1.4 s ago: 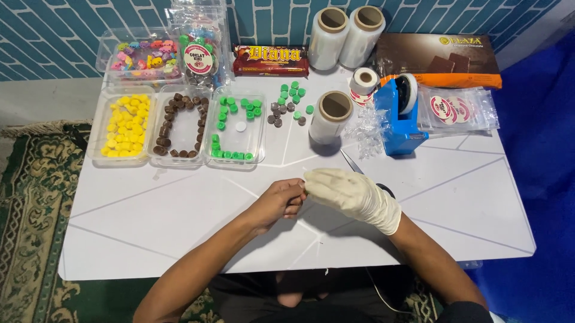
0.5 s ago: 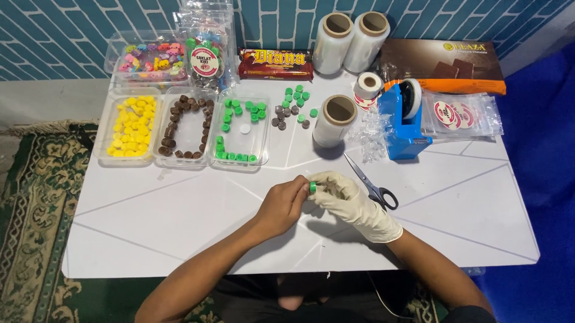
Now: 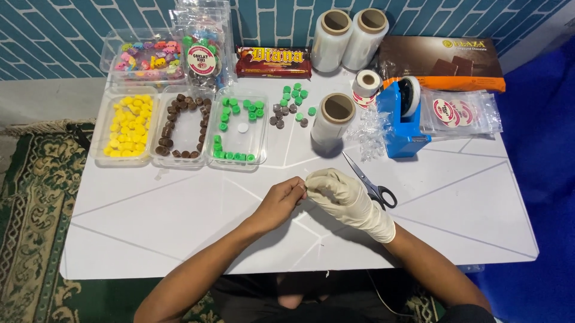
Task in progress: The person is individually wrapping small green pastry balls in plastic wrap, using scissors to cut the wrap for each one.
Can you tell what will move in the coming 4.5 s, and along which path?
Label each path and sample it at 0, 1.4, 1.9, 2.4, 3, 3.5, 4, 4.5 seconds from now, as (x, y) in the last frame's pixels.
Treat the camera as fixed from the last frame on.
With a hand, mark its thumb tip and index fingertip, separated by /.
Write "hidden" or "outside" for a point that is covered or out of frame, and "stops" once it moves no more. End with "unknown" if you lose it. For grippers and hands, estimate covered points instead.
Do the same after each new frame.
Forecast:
green pastry ball: hidden (306, 189) (309, 190) hidden hidden (305, 187) (298, 173) (297, 171)
left hand: (300, 187)/(303, 199) (303, 190)/(304, 201) (303, 189)/(304, 201) (303, 189)/(304, 199) (303, 187)/(306, 197) (301, 186)/(305, 198) (292, 176)/(301, 185) (293, 173)/(293, 186)
right hand: (307, 192)/(305, 181) (308, 195)/(306, 183) (308, 194)/(306, 183) (308, 193)/(306, 185) (309, 191)/(307, 180) (309, 192)/(306, 178) (377, 201)/(392, 192) (383, 205)/(397, 197)

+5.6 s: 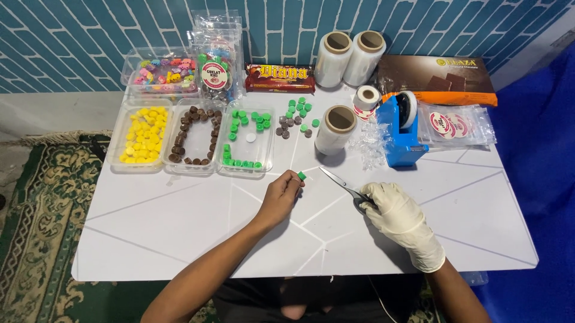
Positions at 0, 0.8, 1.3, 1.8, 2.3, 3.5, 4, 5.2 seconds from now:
green pastry ball: (301, 176) hidden hidden (313, 182) hidden hidden hidden (312, 183)
left hand: (296, 180)/(303, 188) (304, 190)/(306, 192) (307, 192)/(306, 190) (310, 186)/(310, 184) (304, 195)/(310, 182) (313, 191)/(311, 185) (312, 190)/(314, 190) (306, 188)/(307, 186)
right hand: (366, 208)/(363, 192) (311, 185)/(309, 180) (308, 186)/(305, 177) (311, 185)/(308, 175) (313, 182)/(310, 179) (315, 181)/(313, 178) (311, 188)/(309, 182) (312, 177)/(310, 174)

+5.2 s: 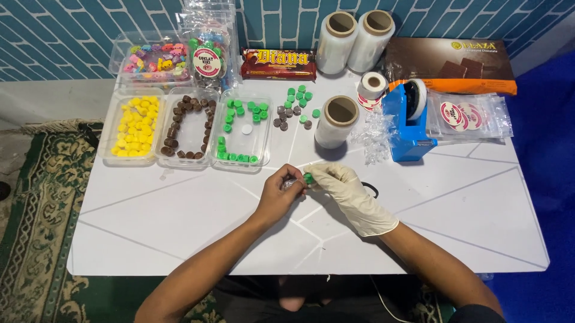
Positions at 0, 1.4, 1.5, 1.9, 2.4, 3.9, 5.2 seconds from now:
green pastry ball: (308, 179) (310, 174) (308, 175) (305, 172) (243, 150) stops
left hand: (302, 183)/(302, 182) (290, 182)/(297, 179) (289, 180)/(302, 179) (302, 178)/(301, 175) (250, 149)/(248, 143) (298, 186)/(303, 165) (293, 184)/(302, 170)
right hand: (308, 172)/(306, 168) (314, 173)/(314, 167) (310, 177)/(313, 165) (307, 178)/(310, 161) (313, 173)/(314, 164) (386, 121)/(386, 127) (423, 124)/(423, 131)

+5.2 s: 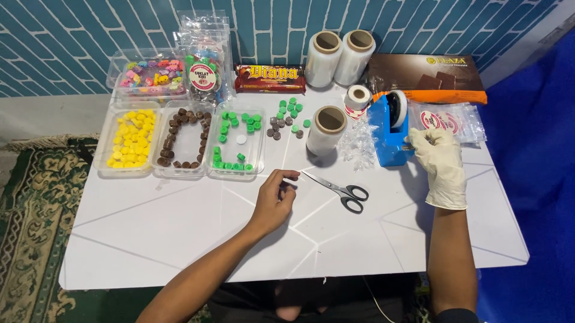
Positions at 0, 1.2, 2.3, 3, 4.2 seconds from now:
roll of plastic wrap: (326, 131) (330, 177) (333, 180) (338, 177) (337, 175)
left hand: (289, 190)/(297, 177) (311, 200)/(313, 180) (314, 203)/(315, 196) (314, 204)/(317, 205) (308, 202)/(314, 196)
right hand: (407, 132)/(408, 138) (313, 160)/(332, 150) (318, 167)/(336, 156) (325, 161)/(341, 152) (322, 170)/(346, 153)

